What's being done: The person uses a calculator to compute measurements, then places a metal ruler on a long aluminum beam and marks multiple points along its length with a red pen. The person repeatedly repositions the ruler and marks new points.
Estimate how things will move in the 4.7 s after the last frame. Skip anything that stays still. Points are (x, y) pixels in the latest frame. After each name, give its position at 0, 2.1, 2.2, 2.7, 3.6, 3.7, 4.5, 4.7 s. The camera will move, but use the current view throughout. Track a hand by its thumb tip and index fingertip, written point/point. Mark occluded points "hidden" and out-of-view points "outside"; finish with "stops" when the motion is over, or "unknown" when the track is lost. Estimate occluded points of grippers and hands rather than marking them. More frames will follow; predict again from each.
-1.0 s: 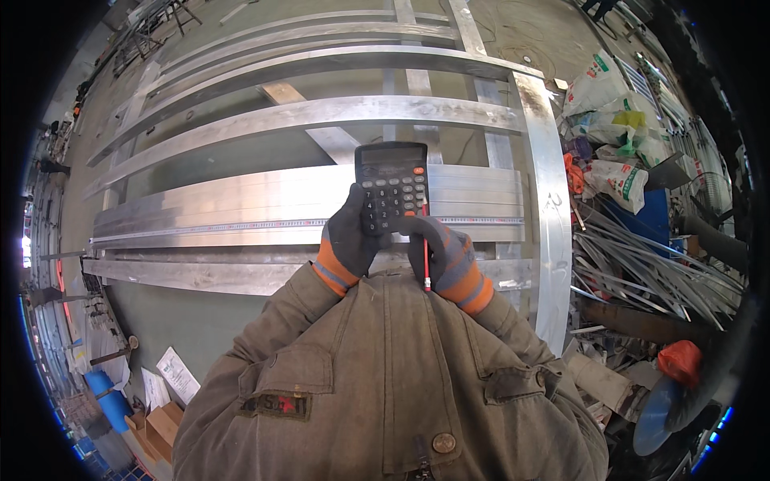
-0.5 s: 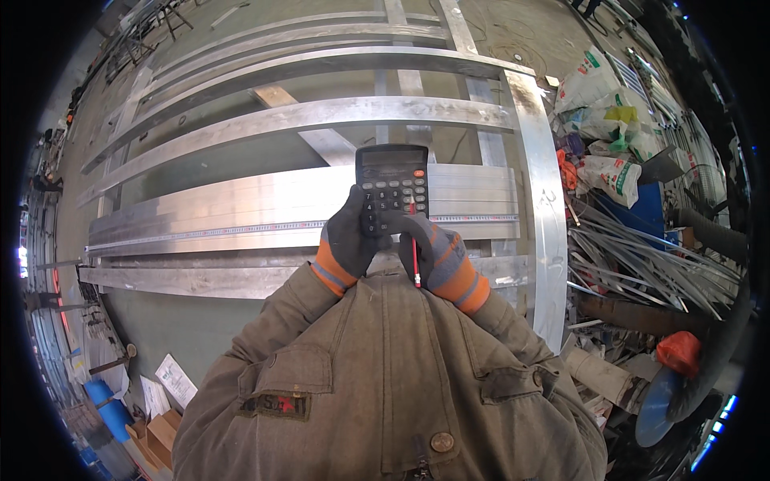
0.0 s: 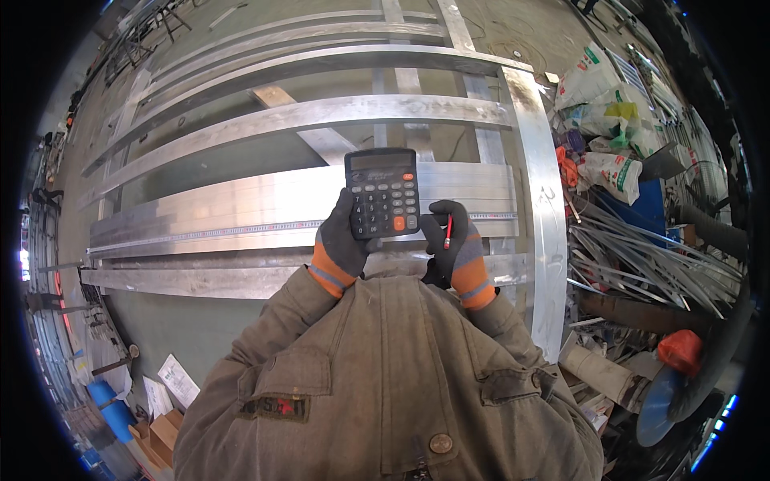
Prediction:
black calculator: (383, 192) (408, 182) stops
red pencil: (448, 232) (501, 250) (505, 251) (515, 244) (505, 238) stops
left hand: (342, 192)/(369, 194) (388, 196)/(382, 198) (387, 200)/(381, 200) (372, 219)/(360, 206) (376, 233)/(362, 221) stops
right hand: (425, 223)/(434, 210) (490, 237)/(492, 233) (493, 238)/(495, 235) (505, 232)/(506, 227) (491, 226)/(491, 223) (490, 228)/(490, 227) (484, 230)/(484, 229) (484, 229)/(485, 229)

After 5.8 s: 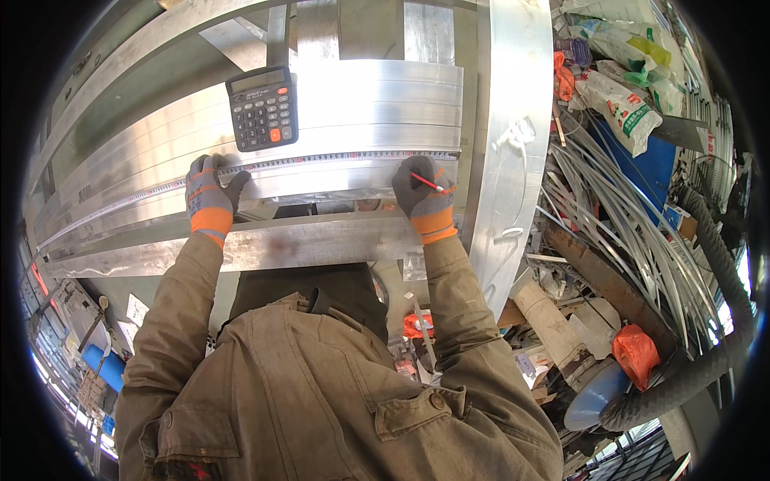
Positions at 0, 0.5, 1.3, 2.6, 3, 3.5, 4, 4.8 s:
red pencil: (427, 182) (428, 182) (429, 180) (358, 189) stops
left hand: (242, 177)/(224, 164) (243, 176)/(225, 164) (243, 176)/(224, 163) (224, 177)/(209, 162) stops
right hand: (403, 166)/(404, 168) (402, 165)/(404, 167) (404, 167)/(406, 169) (337, 172)/(339, 171) stops

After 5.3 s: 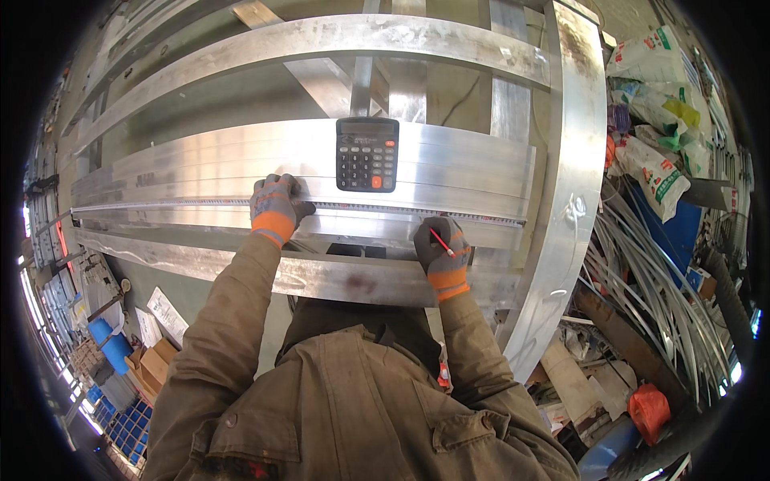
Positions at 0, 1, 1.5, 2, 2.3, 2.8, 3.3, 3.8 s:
red pencil: (442, 242) (441, 240) (444, 239) (444, 242) (401, 227) (404, 249) stops
left hand: (308, 210)/(294, 192) (307, 208)/(293, 191) (307, 208)/(292, 191) (308, 208)/(294, 191) (311, 207)/(296, 191) (306, 209)/(293, 190) (287, 206)/(276, 184) (287, 204)/(274, 182)
right hand: (424, 226)/(426, 226) (424, 224)/(425, 225) (425, 225)/(427, 227) (425, 222)/(425, 212) (395, 215)/(394, 189) (394, 230)/(400, 213) (389, 231)/(393, 225) (387, 228)/(389, 224)

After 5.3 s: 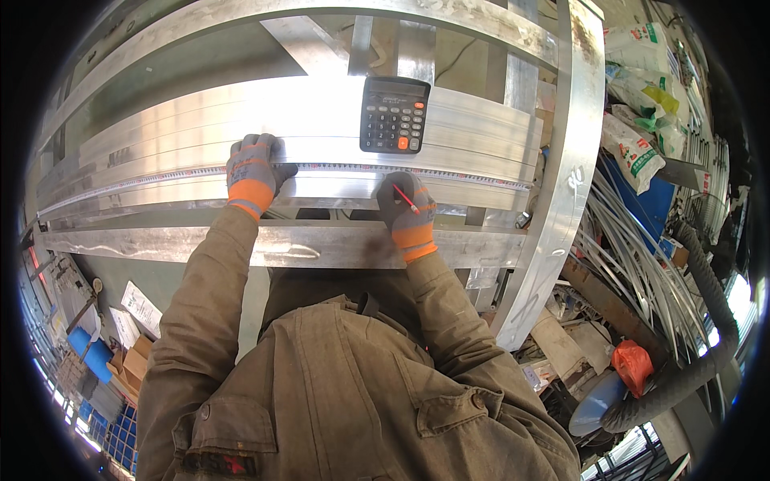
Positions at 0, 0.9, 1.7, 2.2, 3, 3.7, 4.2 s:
red pencil: (407, 200) (408, 195) (408, 194) (410, 192) (426, 179) (390, 214) (357, 213)
left hand: (290, 169)/(273, 148) (290, 171)/(273, 148) (290, 170)/(272, 148) (290, 170)/(272, 148) (291, 171)/(274, 149) (217, 169)/(202, 141) (221, 167)/(208, 146)
right hand: (387, 184)/(389, 182) (388, 181)/(389, 182) (389, 182)/(390, 183) (390, 182)/(391, 181) (420, 157)/(429, 138) (373, 186)/(380, 175) (343, 194)/(349, 186)

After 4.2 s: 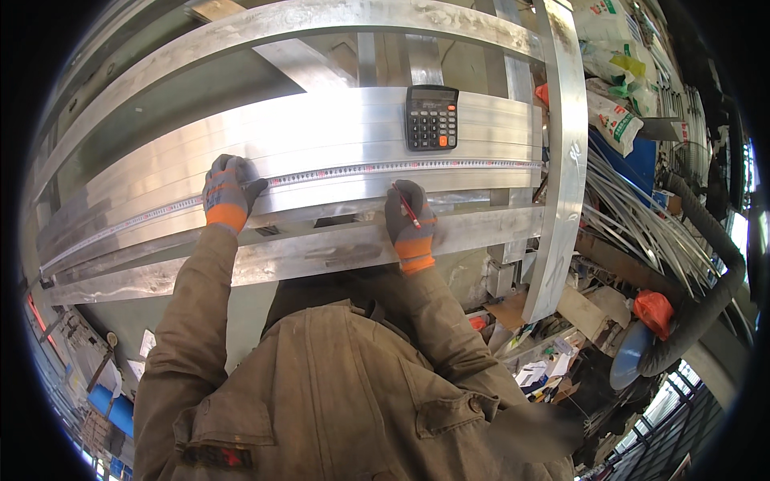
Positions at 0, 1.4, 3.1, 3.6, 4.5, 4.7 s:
black calculator: (432, 118) (432, 118) (432, 118) (432, 118) (413, 120) (344, 118)
red pencil: (408, 208) (399, 196) (409, 197) (455, 171) (460, 98) (401, 94)
left hand: (261, 184)/(243, 165) (262, 187)/(238, 162) (261, 187)/(238, 164) (259, 189)/(238, 166) (260, 189)/(240, 166) (235, 196)/(218, 177)
right hand: (393, 193)/(397, 185) (380, 183)/(382, 180) (387, 183)/(389, 182) (455, 154)/(455, 142) (437, 91)/(434, 86) (377, 87)/(375, 82)

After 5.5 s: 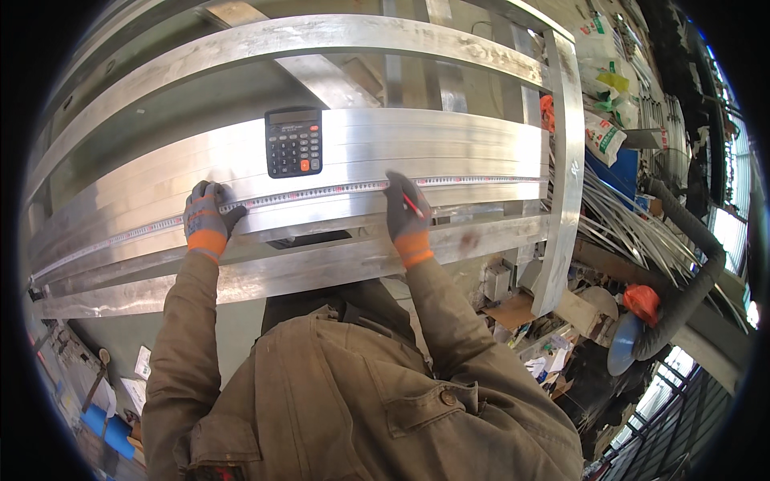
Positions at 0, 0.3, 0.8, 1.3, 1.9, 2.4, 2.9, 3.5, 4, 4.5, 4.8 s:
red pencil: (410, 203) (413, 219) (403, 208) (401, 206) (402, 204) (411, 206) (331, 198) (370, 237) (368, 227) (346, 197) (335, 163)
right hand: (391, 183)/(391, 172) (398, 204)/(401, 197) (385, 198)/(387, 196) (383, 199)/(385, 196) (385, 199)/(386, 197) (386, 197)/(387, 192) (326, 189)/(319, 166) (356, 215)/(355, 200) (354, 212)/(349, 197) (340, 196)/(337, 175) (331, 165)/(328, 137)

